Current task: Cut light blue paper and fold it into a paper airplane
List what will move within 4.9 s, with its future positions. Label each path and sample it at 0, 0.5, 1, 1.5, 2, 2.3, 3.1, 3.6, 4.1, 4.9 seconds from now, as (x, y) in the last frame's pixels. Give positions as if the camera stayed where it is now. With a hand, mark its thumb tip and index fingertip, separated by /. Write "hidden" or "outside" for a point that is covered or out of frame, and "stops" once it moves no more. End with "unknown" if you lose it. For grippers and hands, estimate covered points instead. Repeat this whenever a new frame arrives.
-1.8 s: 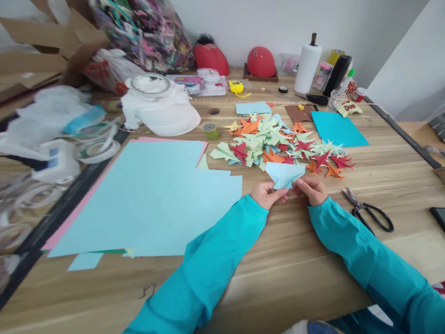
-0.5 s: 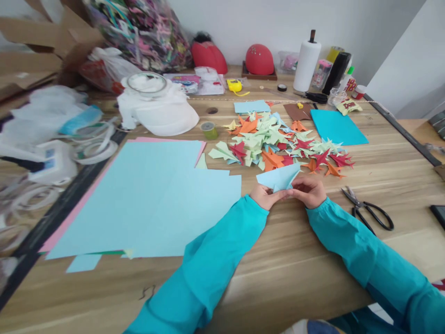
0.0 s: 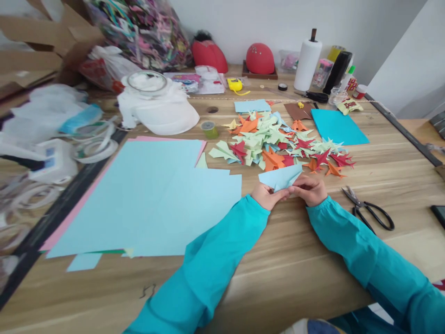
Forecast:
folded light blue paper: (280, 177) (282, 176) (282, 176) (285, 178) (287, 180) (288, 179) (287, 178) (291, 181) (292, 184) (292, 177)
left hand: (294, 190)/(289, 190) (294, 192)/(288, 195) (295, 192)/(287, 195) (294, 195)/(288, 197) (293, 198)/(288, 200) (295, 198)/(289, 200) (299, 199)/(289, 200) (299, 200)/(291, 202) (301, 202)/(293, 204) (298, 197)/(290, 197)
right hand: (289, 190)/(291, 187) (291, 185)/(293, 189) (288, 191)/(291, 190) (290, 185)/(293, 193) (291, 186)/(292, 190) (292, 184)/(291, 191) (288, 187)/(295, 204) (286, 194)/(295, 208) (297, 180)/(294, 200) (293, 184)/(295, 201)

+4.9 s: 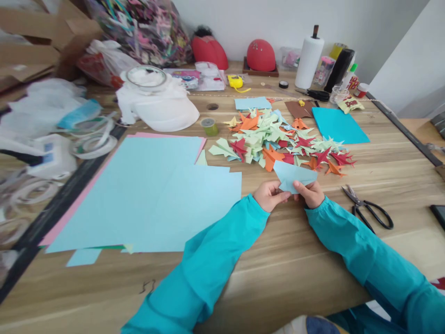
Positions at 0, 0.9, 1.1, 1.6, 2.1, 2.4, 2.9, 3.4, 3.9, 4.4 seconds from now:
folded light blue paper: (293, 175) (291, 174) (292, 175) (292, 178) (289, 180) (291, 179) (290, 180) (289, 184) (289, 184) (290, 179)
left hand: (299, 195)/(291, 195) (292, 184)/(282, 191) (293, 184)/(283, 192) (292, 187)/(278, 194) (291, 184)/(279, 197) (295, 189)/(285, 199) (300, 196)/(290, 202) (292, 186)/(281, 203) (283, 179)/(281, 199) (296, 193)/(286, 196)
right hand: (293, 182)/(295, 199) (286, 189)/(291, 201) (283, 195)/(288, 202) (285, 198)/(289, 206) (284, 199)/(286, 205) (289, 188)/(289, 196) (292, 181)/(296, 199) (288, 190)/(286, 200) (292, 184)/(287, 203) (292, 182)/(287, 191)

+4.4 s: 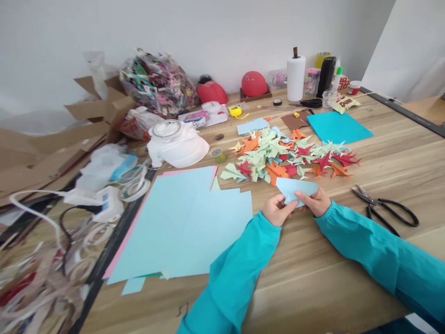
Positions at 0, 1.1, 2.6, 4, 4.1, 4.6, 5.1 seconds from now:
folded light blue paper: (294, 189) (292, 189) (286, 184) (293, 204) (292, 201) (293, 206) (294, 212)
left hand: (301, 202)/(294, 206) (301, 201)/(293, 208) (290, 194)/(289, 195) (293, 199)/(287, 186) (291, 198)/(285, 187) (291, 195)/(287, 194) (293, 198)/(292, 197)
right hand: (295, 193)/(294, 201) (312, 176)/(304, 203) (295, 193)/(297, 201) (295, 196)/(295, 196) (295, 193)/(295, 194) (294, 197)/(296, 197) (292, 200)/(291, 200)

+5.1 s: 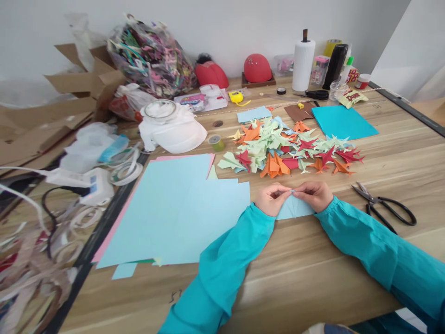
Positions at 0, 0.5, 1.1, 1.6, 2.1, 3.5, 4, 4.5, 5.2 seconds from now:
folded light blue paper: (293, 207) (293, 209) (291, 197) (293, 192) (292, 192) (293, 198) (293, 199) stops
left hand: (294, 192)/(292, 191) (294, 190)/(290, 192) (288, 185)/(280, 179) (291, 193)/(288, 184) (292, 192)/(290, 183) (289, 187)/(287, 175) (289, 189)/(288, 178) (290, 190)/(288, 177) (295, 192)/(292, 181)
right hand: (292, 194)/(292, 194) (293, 193)/(291, 194) (296, 188)/(291, 181) (298, 187)/(295, 183) (296, 191)/(294, 186) (296, 186)/(299, 184) (296, 188)/(300, 185) (296, 189)/(299, 184) (295, 187)/(294, 186)

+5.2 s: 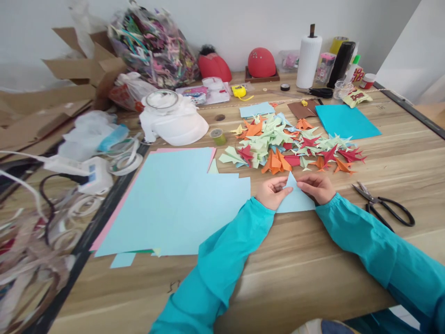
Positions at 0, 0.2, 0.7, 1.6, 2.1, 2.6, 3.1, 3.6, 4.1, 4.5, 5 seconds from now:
folded light blue paper: (295, 199) (293, 200) (294, 196) (298, 203) (299, 210) (297, 216) (298, 208) (295, 200) (298, 205) (293, 180) (294, 184)
left hand: (297, 189)/(293, 178) (296, 189)/(293, 179) (291, 182)/(291, 178) (301, 197)/(294, 199) (303, 203)/(298, 205) (303, 207)/(295, 209) (300, 195)/(294, 201) (296, 189)/(293, 195) (300, 203)/(296, 201) (286, 179)/(287, 178) (291, 182)/(287, 181)
right hand: (297, 184)/(296, 183) (293, 188)/(296, 190) (296, 185)/(302, 191) (294, 195)/(299, 201) (294, 199)/(298, 206) (299, 184)/(304, 203) (292, 203)/(294, 202) (294, 192)/(299, 201) (296, 194)/(308, 204) (317, 169)/(301, 184) (294, 187)/(293, 185)

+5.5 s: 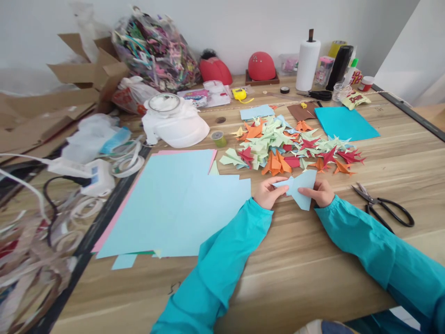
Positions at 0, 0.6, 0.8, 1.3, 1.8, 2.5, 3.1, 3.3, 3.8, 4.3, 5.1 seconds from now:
folded light blue paper: (300, 187) (297, 193) (297, 192) (300, 187) (300, 185) (300, 188) (299, 192) (298, 192) (295, 192) (291, 191) (290, 192)
left hand: (291, 186)/(289, 179) (292, 189)/(290, 184) (293, 194)/(293, 184) (299, 198)/(295, 182) (295, 188)/(292, 185) (297, 193)/(290, 193) (299, 194)/(291, 193) (300, 194)/(293, 192) (295, 189)/(290, 184) stops

